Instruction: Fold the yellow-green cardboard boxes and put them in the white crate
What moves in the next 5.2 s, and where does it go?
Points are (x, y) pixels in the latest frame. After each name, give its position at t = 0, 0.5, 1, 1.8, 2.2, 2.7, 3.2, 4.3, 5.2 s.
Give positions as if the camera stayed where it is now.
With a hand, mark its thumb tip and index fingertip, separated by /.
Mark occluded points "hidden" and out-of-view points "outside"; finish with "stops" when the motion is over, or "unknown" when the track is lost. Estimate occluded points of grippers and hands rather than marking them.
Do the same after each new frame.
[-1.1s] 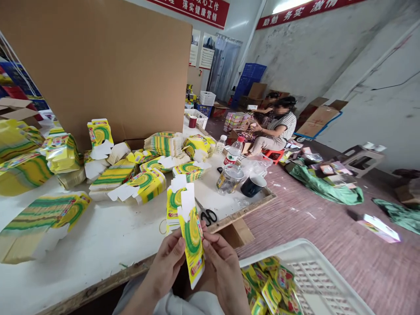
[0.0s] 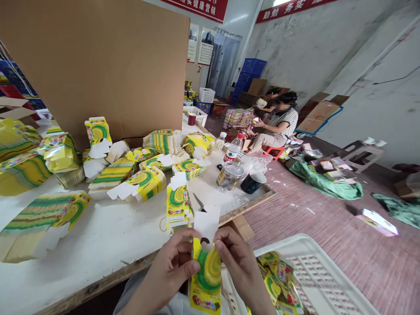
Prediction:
yellow-green cardboard box: (207, 270) (202, 262) (199, 261) hidden hidden hidden hidden hidden hidden
yellow-green cardboard box: (177, 196) (177, 196) (177, 196) (182, 203) (190, 215) (188, 238) (188, 232) (194, 261) (195, 259)
left hand: (201, 262)/(198, 231) (204, 254)/(207, 234) (201, 251)/(203, 228) (187, 232)/(188, 208) (177, 226)/(176, 207) (183, 234)/(193, 221) (186, 232)/(178, 214) (195, 245)/(199, 233) (196, 246)/(198, 228)
right hand: (215, 240)/(213, 249) (209, 245)/(206, 230) (209, 245)/(208, 228) (212, 223)/(210, 222) (203, 221)/(202, 216) (197, 243)/(195, 235) (195, 243)/(197, 238) (208, 239)/(204, 227) (201, 247)/(199, 228)

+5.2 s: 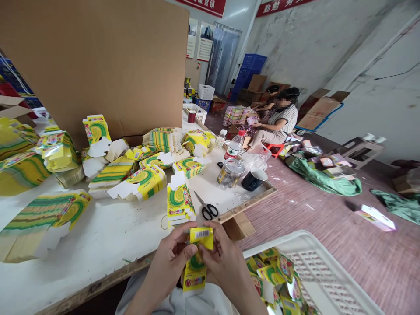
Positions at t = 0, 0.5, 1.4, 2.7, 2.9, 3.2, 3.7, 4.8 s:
yellow-green cardboard box: (177, 196) (177, 196) (177, 198) (177, 229) (178, 230) (180, 222) (197, 240) (200, 256)
left hand: (198, 244)/(199, 226) (201, 248)/(202, 231) (182, 227)/(185, 214) (167, 232)/(183, 227) (169, 237)/(187, 220) (180, 228)/(187, 220) (191, 236)/(185, 215) (198, 248)/(201, 227)
right hand: (202, 245)/(200, 225) (206, 239)/(206, 236) (206, 221)/(202, 225) (196, 238)/(196, 236) (196, 238)/(194, 235) (191, 240)/(189, 240) (209, 231)/(213, 218) (207, 239)/(204, 226)

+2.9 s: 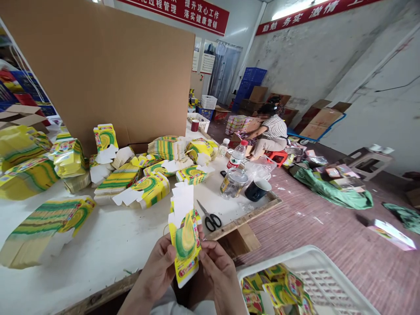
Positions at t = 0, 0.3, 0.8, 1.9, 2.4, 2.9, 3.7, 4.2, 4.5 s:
yellow-green cardboard box: (185, 240) (187, 232) (204, 250) (205, 269) (205, 271) (211, 290) hidden hidden hidden
left hand: (175, 246)/(192, 230) (185, 238)/(191, 230) (196, 246)/(189, 225) (203, 260)/(205, 237) (202, 257)/(203, 237) (208, 264)/(214, 262) (186, 235)/(194, 230) (187, 241)/(195, 232) (189, 241)/(195, 232)
right hand: (200, 249)/(198, 246) (195, 251)/(192, 251) (213, 242)/(218, 229) (211, 251)/(208, 237) (208, 253)/(207, 235) (221, 259)/(221, 265) (201, 225)/(200, 217) (199, 224)/(197, 221) (200, 220)/(198, 227)

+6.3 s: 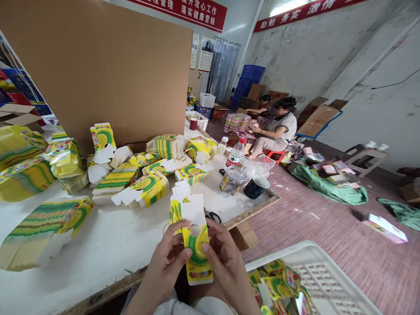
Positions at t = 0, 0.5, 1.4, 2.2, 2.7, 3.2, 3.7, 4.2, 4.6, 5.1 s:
yellow-green cardboard box: (197, 245) (203, 258) (198, 261) (258, 282) hidden hidden hidden hidden hidden hidden
yellow-green cardboard box: (177, 210) (177, 210) (177, 210) (177, 210) (193, 214) (185, 238) (189, 234) (203, 273) (206, 275) (205, 266)
left hand: (192, 247)/(189, 223) (198, 255)/(188, 218) (197, 251)/(197, 226) (197, 244)/(196, 222) (189, 236)/(189, 219) (181, 236)/(191, 226) (188, 231)/(180, 217) (199, 261)/(197, 241) (202, 264)/(205, 237) (200, 255)/(201, 229)
right hand: (205, 243)/(204, 222) (212, 236)/(208, 237) (203, 242)/(202, 226) (244, 251)/(243, 249) (205, 210)/(205, 215) (197, 236)/(196, 234) (196, 239)/(197, 243) (214, 243)/(211, 240) (226, 237)/(221, 231) (209, 248)/(208, 231)

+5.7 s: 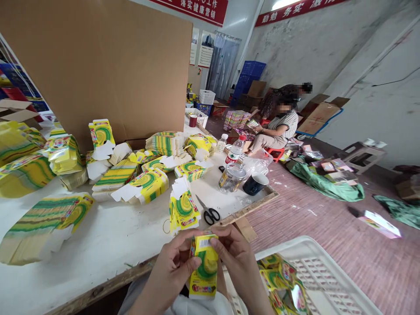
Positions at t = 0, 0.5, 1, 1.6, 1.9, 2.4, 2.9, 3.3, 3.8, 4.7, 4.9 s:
yellow-green cardboard box: (205, 265) (253, 281) hidden hidden hidden hidden hidden hidden hidden hidden hidden
yellow-green cardboard box: (184, 204) (184, 204) (195, 211) (186, 226) (193, 230) (205, 263) (206, 260) (206, 258) (204, 259) hidden hidden
yellow-green cardboard box: hidden hidden hidden hidden hidden (183, 203) (183, 203) (183, 203) (183, 203) (190, 208) (193, 205)
left hand: (202, 255)/(204, 234) (188, 230)/(189, 214) (181, 223)/(178, 205) (186, 226)/(191, 223) (187, 231)/(174, 212) (203, 258)/(203, 241) (204, 252)/(206, 232) (202, 251)/(206, 229) (203, 252)/(203, 230) (196, 236)/(197, 218) (192, 234)/(193, 217)
right hand: (213, 237)/(212, 235) (241, 233)/(242, 233) (207, 215)/(206, 214) (195, 236)/(195, 240) (201, 238)/(203, 226) (213, 243)/(207, 241) (226, 244)/(211, 232) (209, 241)/(210, 227) (210, 238)/(205, 225) (209, 217)/(210, 215) (202, 210)/(201, 214)

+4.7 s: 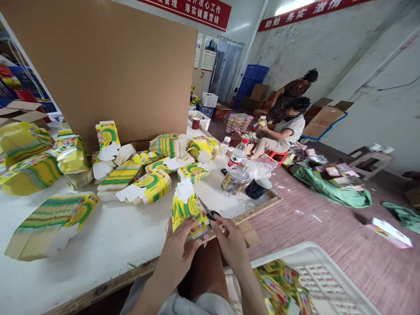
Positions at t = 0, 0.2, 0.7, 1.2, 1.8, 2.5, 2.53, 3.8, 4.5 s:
yellow-green cardboard box: (193, 210) (195, 207) (192, 235) (194, 227) (207, 257) (203, 256) (203, 256) hidden hidden
yellow-green cardboard box: hidden hidden hidden hidden (187, 205) (187, 205) (187, 205) (195, 213) (195, 237)
left hand: (198, 238)/(200, 220) (195, 237)/(196, 219) (187, 233)/(196, 222) (191, 229)/(181, 213) (202, 254)/(197, 224) (202, 248)/(203, 224) (202, 247)/(202, 223) (197, 240)/(200, 220) (189, 238)/(199, 225)
right hand: (212, 220)/(212, 218) (205, 213)/(204, 216) (202, 237)/(201, 231) (202, 236)/(202, 240) (216, 233)/(212, 235) (209, 236)/(208, 224) (208, 237)/(208, 224) (207, 219)/(208, 216) (204, 238)/(202, 235)

